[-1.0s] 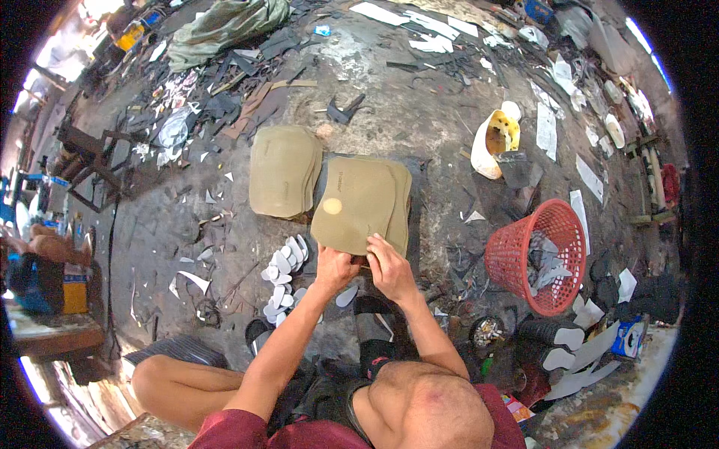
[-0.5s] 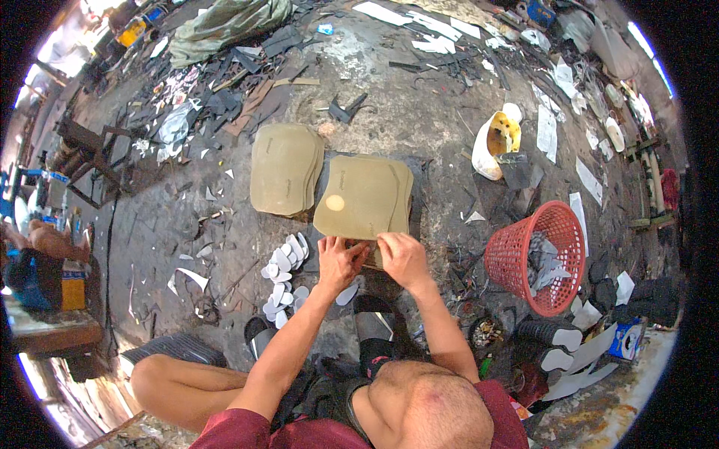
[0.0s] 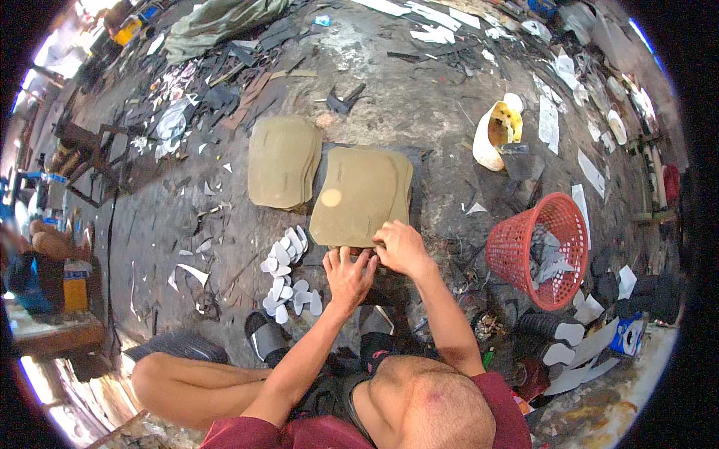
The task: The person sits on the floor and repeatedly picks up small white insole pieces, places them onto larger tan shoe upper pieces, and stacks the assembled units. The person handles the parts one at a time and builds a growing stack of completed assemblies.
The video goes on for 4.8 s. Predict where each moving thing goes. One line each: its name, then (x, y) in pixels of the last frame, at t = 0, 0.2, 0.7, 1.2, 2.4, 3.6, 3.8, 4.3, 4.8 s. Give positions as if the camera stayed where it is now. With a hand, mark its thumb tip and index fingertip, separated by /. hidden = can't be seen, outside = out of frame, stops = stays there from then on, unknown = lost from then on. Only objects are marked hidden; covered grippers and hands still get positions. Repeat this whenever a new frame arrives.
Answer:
tan shoe upper sheet: (356, 199) (356, 197) (374, 218) (300, 147) (281, 160) stops
tan shoe upper sheet: hidden hidden (368, 159) (368, 159) (382, 196) (371, 208) (386, 177) (377, 193) (375, 194)
small white insole piece: hidden hidden hidden hidden hidden (315, 232) (362, 222) (362, 229) (358, 232)
left hand: (372, 258)/(365, 250) (347, 240)/(331, 235) (361, 248)/(341, 232) (292, 199)/(266, 189) (344, 294)/(339, 284) (319, 246)/(315, 239) (357, 238)/(353, 225) (355, 245)/(357, 233) (358, 249)/(357, 239)
right hand: (380, 242)/(380, 238) (379, 248)/(379, 241) (393, 225)/(390, 214) (385, 220)/(395, 189) (406, 183)/(407, 186) (367, 265)/(368, 252) (417, 218)/(416, 199) (379, 235)/(377, 219) (371, 233)/(371, 223)

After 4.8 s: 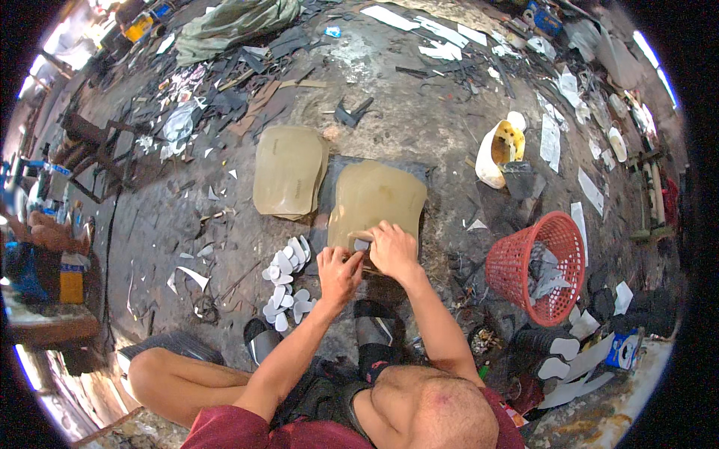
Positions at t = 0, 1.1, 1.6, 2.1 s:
tan shoe upper sheet: (379, 208) (386, 219) (387, 249) (375, 220)
small white insole piece: (361, 245) hidden hidden (305, 253)
left hand: (360, 261)/(360, 251) (366, 242)/(367, 234) (293, 242)/(293, 242) (314, 272)/(300, 262)
right hand: (374, 246)/(374, 236) (403, 236)/(440, 200) (406, 261)/(415, 247) (319, 259)/(324, 242)

